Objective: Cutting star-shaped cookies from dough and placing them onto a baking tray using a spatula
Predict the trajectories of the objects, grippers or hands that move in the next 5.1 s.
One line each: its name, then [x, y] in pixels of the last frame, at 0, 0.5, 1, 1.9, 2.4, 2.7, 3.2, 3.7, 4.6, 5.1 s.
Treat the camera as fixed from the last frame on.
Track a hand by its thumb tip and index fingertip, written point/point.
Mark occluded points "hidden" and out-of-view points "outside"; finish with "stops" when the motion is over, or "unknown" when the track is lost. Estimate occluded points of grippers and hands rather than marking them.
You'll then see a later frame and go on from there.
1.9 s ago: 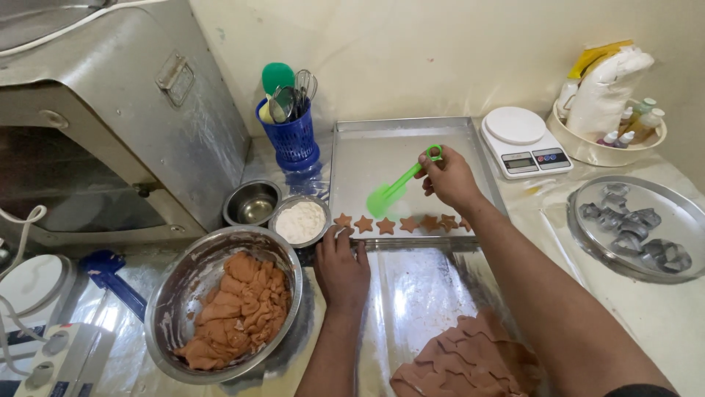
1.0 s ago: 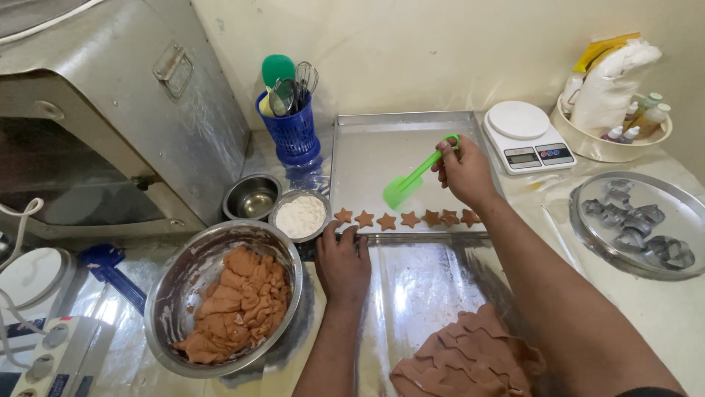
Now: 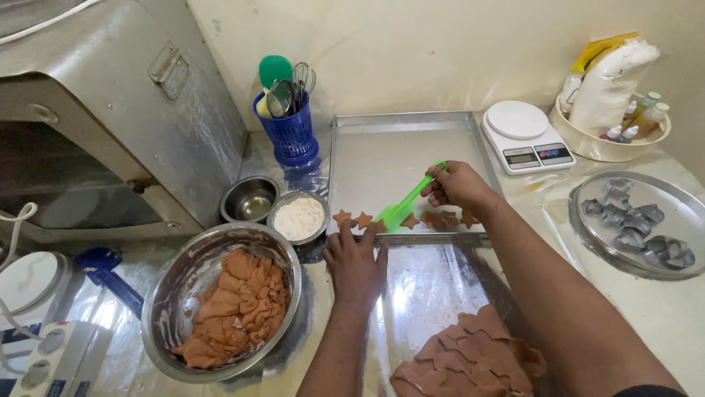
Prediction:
green spatula: [410, 200] [417, 187] [430, 175] [451, 183] [411, 177] [362, 198] [362, 206] [363, 205] [482, 169] [458, 173]
left hand: [385, 249]/[374, 230] [389, 250]/[374, 227] [394, 249]/[375, 227] [399, 249]/[385, 230] [374, 246]/[350, 228] [365, 242]/[345, 234] [365, 242]/[343, 228] [362, 242]/[340, 225] [376, 246]/[363, 226] [365, 246]/[356, 231]
right hand: [430, 168]/[426, 178] [442, 154]/[438, 161] [459, 140]/[456, 146] [484, 146]/[475, 155] [436, 156]/[429, 159] [381, 209]/[370, 199] [379, 203]/[371, 198] [376, 196]/[369, 198] [527, 145]/[513, 145] [491, 162]/[491, 162]

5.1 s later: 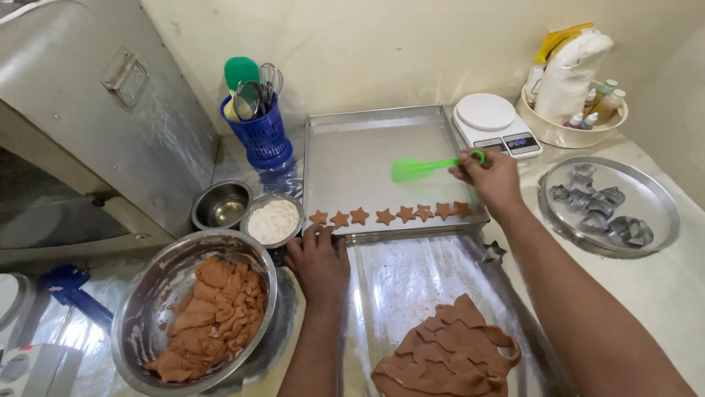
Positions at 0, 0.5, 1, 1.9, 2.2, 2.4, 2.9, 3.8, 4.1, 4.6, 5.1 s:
green spatula: [430, 167] [387, 192] [385, 191] [394, 209] [394, 203] [404, 189] [509, 174] [519, 214] stops
rolled brown dough sheet: [446, 352] [446, 352] [446, 352] [446, 352] [446, 352] [446, 352] [446, 352] [446, 352] [446, 352] [453, 367] [450, 373]
left hand: [342, 245]/[332, 231] [340, 244]/[330, 234] [341, 244]/[332, 234] [371, 243]/[354, 235] [369, 243]/[354, 233] [370, 243]/[356, 231] [372, 240]/[360, 229] [376, 242]/[371, 243] [401, 268]/[398, 246] outside/[421, 383] [419, 357]/[422, 337]
right hand: [460, 154]/[461, 154] [423, 191]/[418, 188] [418, 181]/[415, 177] [428, 187]/[421, 184] [429, 184]/[423, 180] [440, 175]/[434, 172] [551, 183]/[546, 176] [532, 237]/[539, 228] [489, 293]/[481, 278] outside/[495, 376] [486, 329]/[478, 321]

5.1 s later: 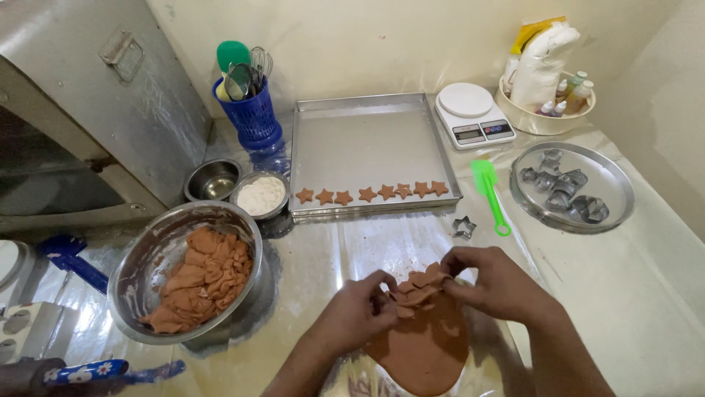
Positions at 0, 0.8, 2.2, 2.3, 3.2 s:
rolled brown dough sheet: [422, 333] [412, 322] [403, 312] stops
left hand: [391, 313]/[395, 296] [386, 294]/[375, 279] [327, 244]/[320, 228] [335, 250]/[326, 233] [388, 280]/[376, 247]
right hand: [451, 287]/[444, 281] [441, 291]/[430, 273] [411, 249]/[410, 241] [408, 254]/[408, 246] [443, 231]/[448, 221]

